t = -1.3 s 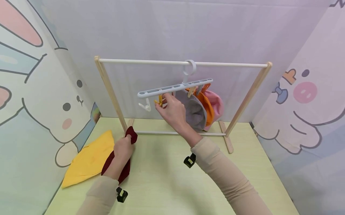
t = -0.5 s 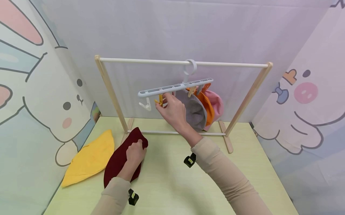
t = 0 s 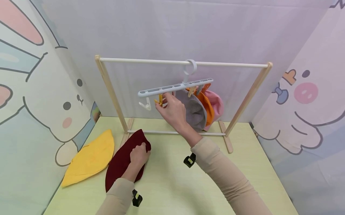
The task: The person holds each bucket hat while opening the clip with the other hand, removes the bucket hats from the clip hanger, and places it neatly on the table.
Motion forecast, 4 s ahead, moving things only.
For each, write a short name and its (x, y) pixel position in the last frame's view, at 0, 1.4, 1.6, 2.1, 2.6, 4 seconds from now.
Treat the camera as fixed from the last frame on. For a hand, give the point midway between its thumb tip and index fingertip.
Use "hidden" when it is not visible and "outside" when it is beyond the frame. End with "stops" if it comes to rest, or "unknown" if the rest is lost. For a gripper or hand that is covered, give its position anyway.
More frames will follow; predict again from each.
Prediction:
left hand: (146, 151) (149, 156) stops
right hand: (158, 101) (156, 98) (155, 96) (152, 95) (151, 92) (160, 95)

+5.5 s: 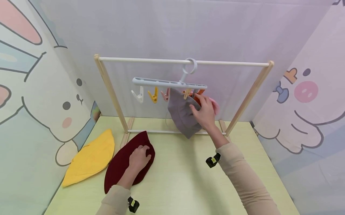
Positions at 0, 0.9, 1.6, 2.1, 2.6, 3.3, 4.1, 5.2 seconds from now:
gray bucket hat: (184, 113) (184, 114) (184, 114) (185, 114) (187, 115) (190, 119) (192, 127) (186, 133)
left hand: (148, 154) (159, 140) (169, 129) (177, 121) (182, 116) (185, 114) (189, 106) (190, 98)
right hand: (194, 100) (196, 106) (198, 110) (199, 112) (199, 112) (203, 114) (203, 119) (197, 127)

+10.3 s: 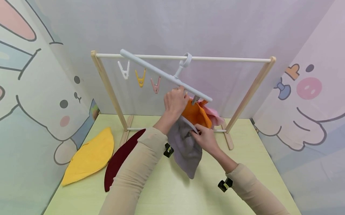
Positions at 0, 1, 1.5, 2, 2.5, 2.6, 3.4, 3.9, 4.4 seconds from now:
gray bucket hat: (185, 146) (180, 155) (179, 158) (178, 160) (177, 162) stops
right hand: (192, 133) (185, 142) (186, 145) (187, 147) (186, 150) (186, 150) (190, 151) (191, 148) (192, 146)

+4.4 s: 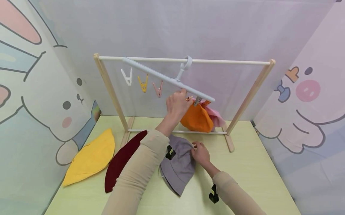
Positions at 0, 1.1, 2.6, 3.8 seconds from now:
right hand: (193, 148) (194, 139) (210, 123) (207, 121)

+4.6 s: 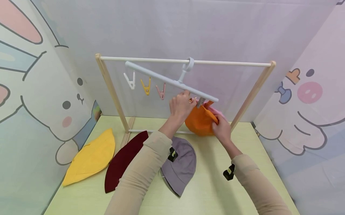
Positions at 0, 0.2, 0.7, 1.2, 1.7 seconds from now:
orange bucket hat: (201, 121) (203, 126) (207, 127) (208, 129) (209, 131)
right hand: (215, 119) (218, 119) (222, 119) (221, 122) (220, 124)

